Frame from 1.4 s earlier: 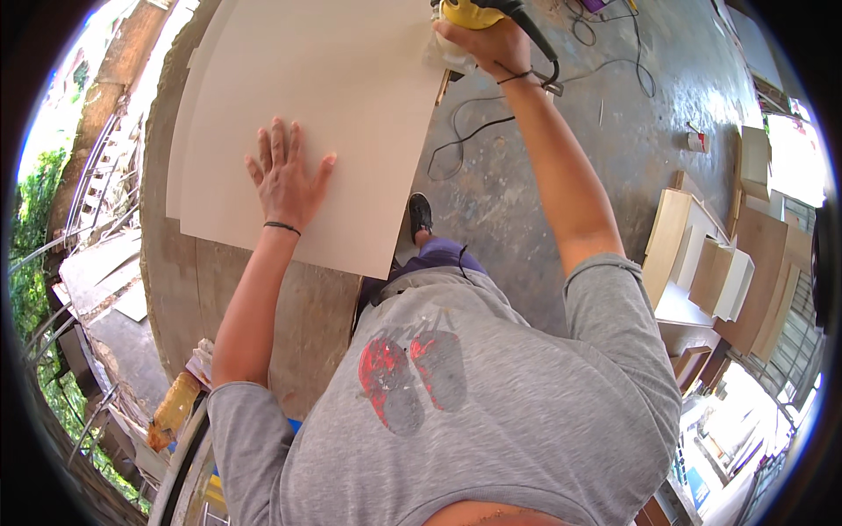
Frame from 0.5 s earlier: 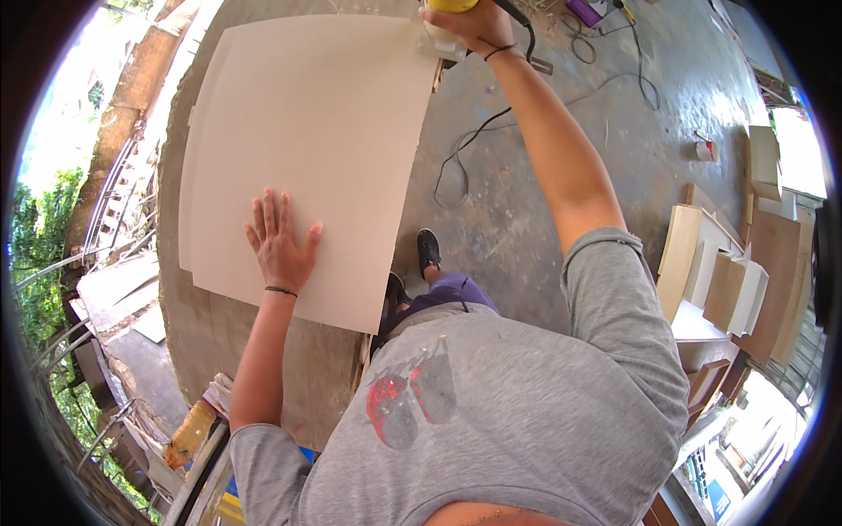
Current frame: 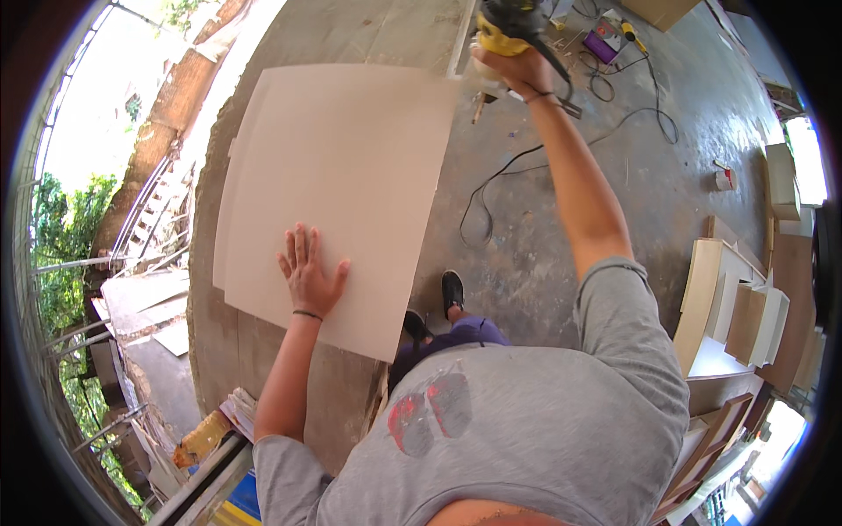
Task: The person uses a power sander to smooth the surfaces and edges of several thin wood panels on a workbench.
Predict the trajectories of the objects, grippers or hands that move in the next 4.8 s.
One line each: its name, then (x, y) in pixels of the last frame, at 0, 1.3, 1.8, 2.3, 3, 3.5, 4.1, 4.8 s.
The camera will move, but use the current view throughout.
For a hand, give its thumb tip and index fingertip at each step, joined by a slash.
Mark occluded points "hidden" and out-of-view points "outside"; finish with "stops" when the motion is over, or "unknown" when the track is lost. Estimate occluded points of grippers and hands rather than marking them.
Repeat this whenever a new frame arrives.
yellow and black power trimmer: (505, 29) (460, 198) (471, 94) (476, 56) (523, 60) (548, 223) (538, 226) (468, 239)
left hand: (344, 262)/(314, 230) (382, 188)/(347, 159) (377, 193)/(346, 165) (374, 197)/(344, 167) (411, 202)/(362, 158) (553, 267)/(533, 181) (540, 292)/(512, 192) (396, 191)/(348, 165)
right hand: (474, 52)/(492, 38) (422, 232)/(429, 208) (440, 135)/(457, 115) (445, 85)/(465, 66) (492, 90)/(501, 68) (501, 249)/(508, 208) (482, 252)/(494, 217) (431, 265)/(434, 244)

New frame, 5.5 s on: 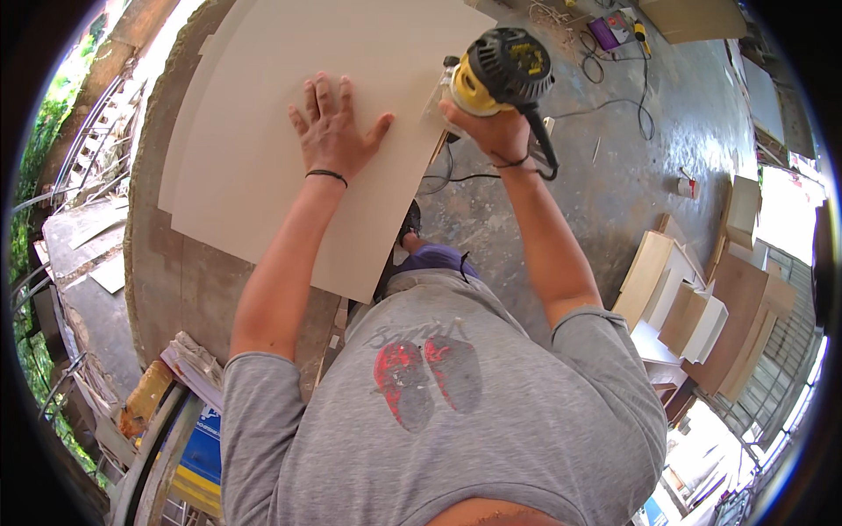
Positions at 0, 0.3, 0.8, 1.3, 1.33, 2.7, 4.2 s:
yellow and black power trimmer: (497, 74) (511, 24) (514, 0) outside (544, 4) (458, 163) (549, 301)
thin beige wood panel: (326, 131) (326, 131) (326, 131) (326, 131) (326, 131) (326, 131) (314, 108)
right hand: (442, 109)/(463, 80) (465, 59)/(494, 32) (487, 8)/outside (509, 15)/outside (506, 17)/(523, 3) (401, 205)/(422, 170) (490, 290)/(532, 276)

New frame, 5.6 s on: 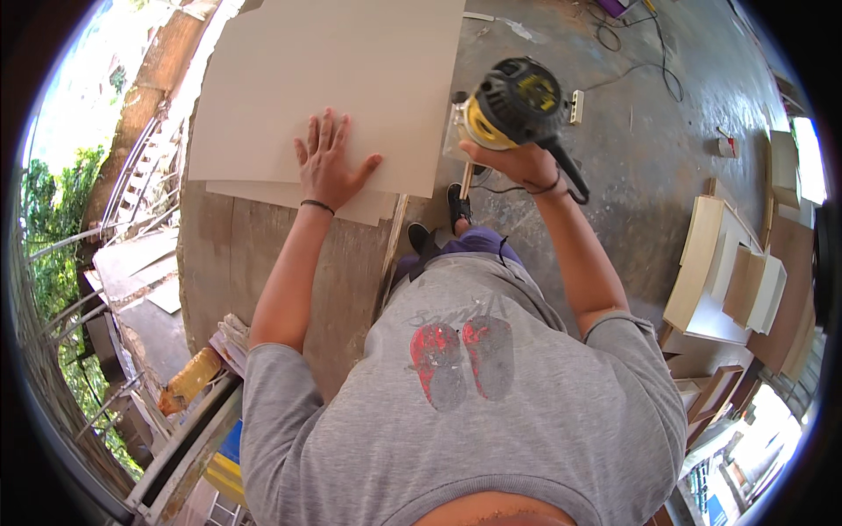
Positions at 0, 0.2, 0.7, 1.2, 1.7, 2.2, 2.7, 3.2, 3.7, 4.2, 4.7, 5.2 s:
yellow and black power trimmer: (510, 108) (477, 101) (472, 90) (472, 121) (470, 177) (547, 202) (465, 109) (461, 139) (480, 208) (466, 149) (469, 95) (470, 48)
left hand: (377, 156)/(344, 115) (379, 164)/(346, 117) (382, 193)/(363, 125) (384, 186)/(366, 120) (386, 179)/(365, 114) (440, 179)/(424, 129) (378, 188)/(369, 130) (381, 188)/(373, 128) (388, 124)/(349, 93) (389, 125)/(348, 95) (390, 131)/(351, 98) (388, 134)/(352, 101)
right hand: (465, 149)/(470, 120) (439, 143)/(443, 114) (430, 139)/(439, 105) (431, 166)/(438, 133) (436, 211)/(437, 185) (487, 225)/(505, 185) (428, 159)/(432, 127) (422, 184)/(425, 155) (441, 232)/(445, 199) (421, 189)/(433, 159) (430, 141)/(437, 109) (434, 100)/(449, 68)

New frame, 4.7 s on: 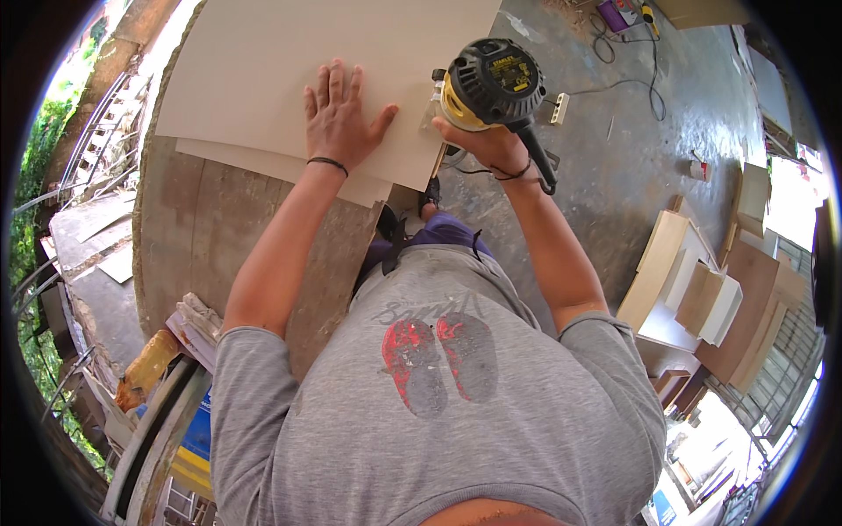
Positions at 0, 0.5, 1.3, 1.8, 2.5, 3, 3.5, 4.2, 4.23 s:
yellow and black power trimmer: (489, 87) (502, 41) outside outside outside (587, 40) (478, 108) outside outside
right hand: (439, 125)/(452, 94) (452, 84)/(473, 54) (473, 14)/outside outside outside (538, 57)/(551, 42) (438, 128)/(453, 97) outside outside

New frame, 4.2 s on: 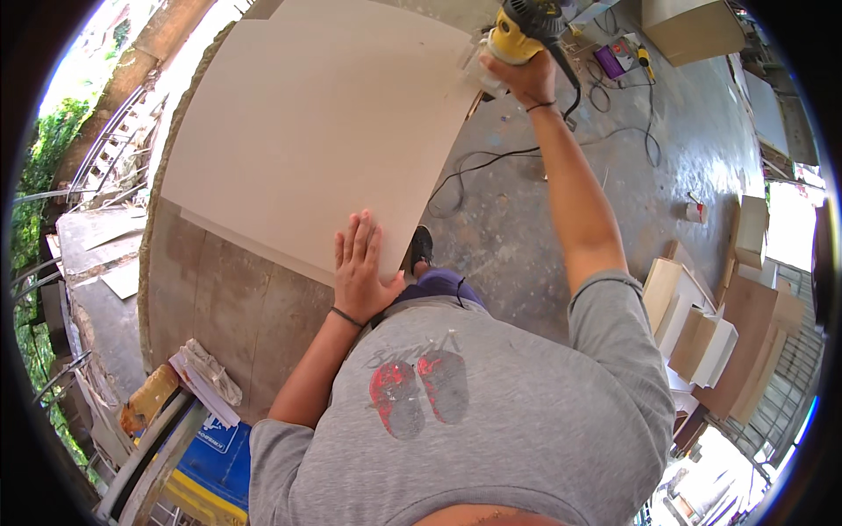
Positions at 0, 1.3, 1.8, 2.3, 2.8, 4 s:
yellow and black power trimmer: (522, 28) (638, 255) (606, 260) (523, 238) (476, 203) (458, 221)
thin beige wood panel: (317, 139) (335, 157) (341, 131) (339, 145) stops
left hand: (396, 273)/(380, 223) (268, 160)/(227, 147) (369, 214)/(341, 166) (370, 267)/(363, 204) (361, 266)/(355, 212) (360, 260)/(358, 204)
right hand: (483, 62)/(508, 41) (604, 238)/(642, 234) (554, 254)/(587, 233) (465, 260)/(486, 227) (427, 241)/(438, 209) (408, 256)/(423, 224)

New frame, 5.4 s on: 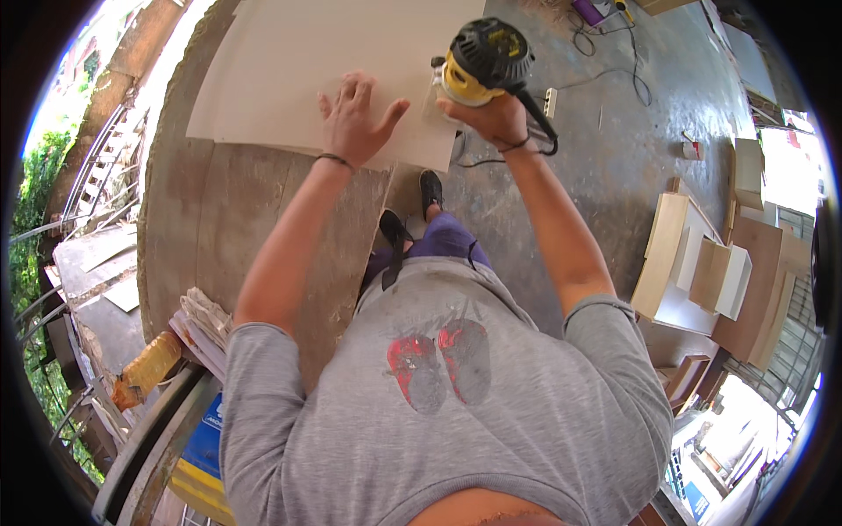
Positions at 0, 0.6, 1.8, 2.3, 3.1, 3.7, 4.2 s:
yellow and black power trimmer: (484, 63) (477, 81) outside outside outside outside outside
narrow beige offcut strip: hidden hidden (454, 89) (454, 89) (454, 89) (454, 89) (525, 71)
right hand: (440, 110)/(453, 81) (434, 117)/(443, 90) (460, 25)/(476, 5) outside outside outside outside

